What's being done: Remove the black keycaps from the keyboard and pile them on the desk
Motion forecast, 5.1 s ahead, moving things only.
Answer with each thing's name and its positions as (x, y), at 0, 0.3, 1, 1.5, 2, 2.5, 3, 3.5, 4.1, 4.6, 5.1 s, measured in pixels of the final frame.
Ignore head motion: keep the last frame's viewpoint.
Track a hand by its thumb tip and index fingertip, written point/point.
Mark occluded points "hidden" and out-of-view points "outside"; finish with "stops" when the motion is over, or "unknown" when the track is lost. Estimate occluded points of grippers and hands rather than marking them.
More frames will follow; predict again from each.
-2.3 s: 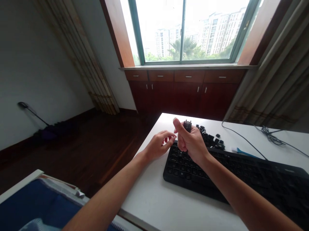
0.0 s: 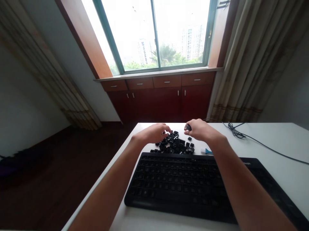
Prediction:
dark metal multi-tool: (188, 128) (190, 132) (190, 134) (190, 135) (190, 134) (189, 135) (189, 130) (198, 134) (198, 133) (203, 132) (199, 127)
black keycap: (190, 139) (190, 139) hidden hidden hidden hidden hidden (181, 126) (181, 124) hidden hidden
black keycap: hidden hidden hidden hidden hidden hidden (171, 134) (172, 124) (174, 126) (182, 137) (187, 144)
left hand: (168, 135)/(172, 133) (167, 135)/(173, 134) (167, 136)/(172, 137) (168, 137)/(172, 138) (170, 137)/(173, 138) (170, 138)/(173, 138) (172, 137)/(174, 136) (172, 121)/(175, 125) (173, 124)/(177, 125) (185, 141)/(184, 137) (186, 148)/(188, 145)
right hand: (184, 133)/(186, 132) (187, 137)/(189, 134) (188, 140)/(189, 137) (187, 140)/(189, 137) (188, 141)/(189, 137) (187, 140)/(189, 137) (182, 136)/(184, 136) (181, 123)/(180, 126) (182, 122)/(179, 123) (188, 136)/(191, 135) (194, 136)/(196, 135)

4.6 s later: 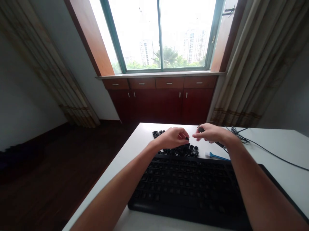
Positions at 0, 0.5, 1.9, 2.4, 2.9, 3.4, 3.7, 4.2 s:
dark metal multi-tool: (209, 135) (204, 130) (229, 160) (231, 169) (225, 185) (226, 185) (223, 184) (250, 166)
black keycap: (187, 139) (192, 147) (211, 149) (211, 163) hidden hidden hidden (224, 153)
left hand: (191, 143)/(189, 139) (191, 150)/(193, 147) (212, 153)/(213, 149) (208, 146)/(206, 144) (201, 157)/(199, 157) (189, 192)/(187, 195) (190, 195)/(188, 199) (190, 197)/(190, 200)
right hand: (193, 138)/(196, 138) (198, 138)/(201, 137) (217, 155)/(206, 144) (216, 168)/(212, 164) (211, 185)/(205, 180) (213, 182)/(203, 171) (210, 183)/(204, 176) (229, 160)/(226, 155)

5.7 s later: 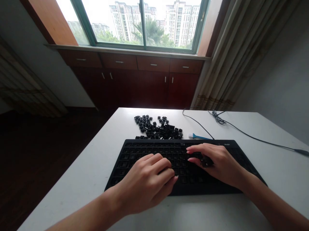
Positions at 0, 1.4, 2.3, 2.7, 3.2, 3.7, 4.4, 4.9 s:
dark metal multi-tool: (206, 161) (208, 161) (217, 133) (197, 142) (202, 142) (205, 130) (195, 140) (198, 141)
right hand: (194, 161)/(188, 152) (195, 160)/(190, 153) (190, 127)/(203, 149) (181, 133)/(198, 152) (180, 137)/(193, 154) (193, 122)/(192, 125) (186, 150)/(186, 144) (190, 148)/(188, 146)

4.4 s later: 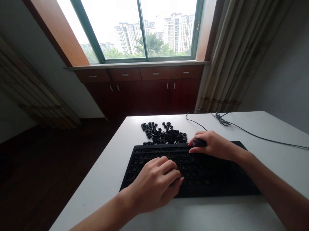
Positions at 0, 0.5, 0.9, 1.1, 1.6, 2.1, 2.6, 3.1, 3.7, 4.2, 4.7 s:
dark metal multi-tool: (199, 142) (201, 143) (202, 144) (201, 145) (201, 136) (203, 133) (203, 134) (203, 134) (203, 134) (202, 134) (185, 136)
left hand: (179, 179)/(179, 181) (179, 180)/(179, 181) (179, 180)/(178, 181) (179, 179)/(179, 181) (179, 179)/(179, 180) (179, 180)/(181, 179) (149, 138)/(150, 136) (150, 138)/(153, 143) (150, 140)/(151, 144) (150, 141)/(151, 144) (149, 140)/(150, 140)
right hand: (191, 153)/(190, 147) (194, 151)/(192, 149) (196, 152)/(191, 149) (195, 152)/(189, 148) (193, 140)/(192, 139) (200, 135)/(199, 133) (200, 135)/(199, 132) (201, 136)/(198, 133) (200, 136)/(199, 134) (200, 137)/(198, 134) (183, 138)/(180, 135)

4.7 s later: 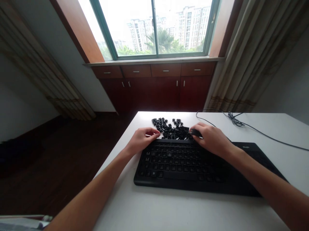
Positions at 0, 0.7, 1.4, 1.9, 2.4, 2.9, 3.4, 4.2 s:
dark metal multi-tool: (196, 133) (168, 127) (199, 147) (200, 150) (198, 151) (199, 151) (198, 152) (199, 154)
black keycap: hidden (162, 134) (181, 147) (182, 149) (182, 153) (181, 154) stops
left hand: (160, 134)/(160, 134) (160, 133)/(160, 132) (181, 154)/(181, 146) (180, 154)/(182, 147) (183, 158)/(180, 149) (181, 157)/(181, 152) (184, 161)/(181, 154) (182, 159)/(185, 154)
right hand: (194, 135)/(190, 131) (164, 132)/(169, 130) (185, 150)/(182, 145) (191, 154)/(181, 143) (189, 155)/(181, 148) (189, 154)/(183, 148) (186, 157)/(183, 155) (187, 160)/(186, 155)

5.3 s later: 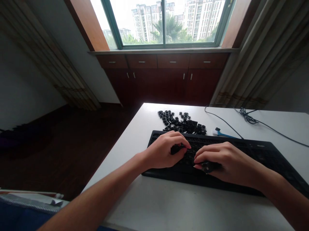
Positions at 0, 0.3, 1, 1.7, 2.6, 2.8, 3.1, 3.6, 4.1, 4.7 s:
dark metal multi-tool: (210, 167) (210, 169) (227, 147) (222, 145) (218, 165) (218, 166) (215, 166) stops
left hand: (186, 150)/(191, 150) (186, 150)/(191, 150) (181, 131)/(182, 129) (174, 124)/(175, 121) (172, 130)/(173, 134) (172, 128)/(174, 133) (172, 130)/(169, 131) (170, 131)/(169, 128) (173, 131)/(179, 127) (175, 131)/(179, 128)
right hand: (203, 168)/(197, 167) (202, 168)/(200, 170) (201, 135)/(222, 167) (195, 137)/(211, 162) (204, 155)/(217, 166) (204, 156)/(217, 166) (202, 156)/(215, 166) (201, 156)/(214, 166) stops

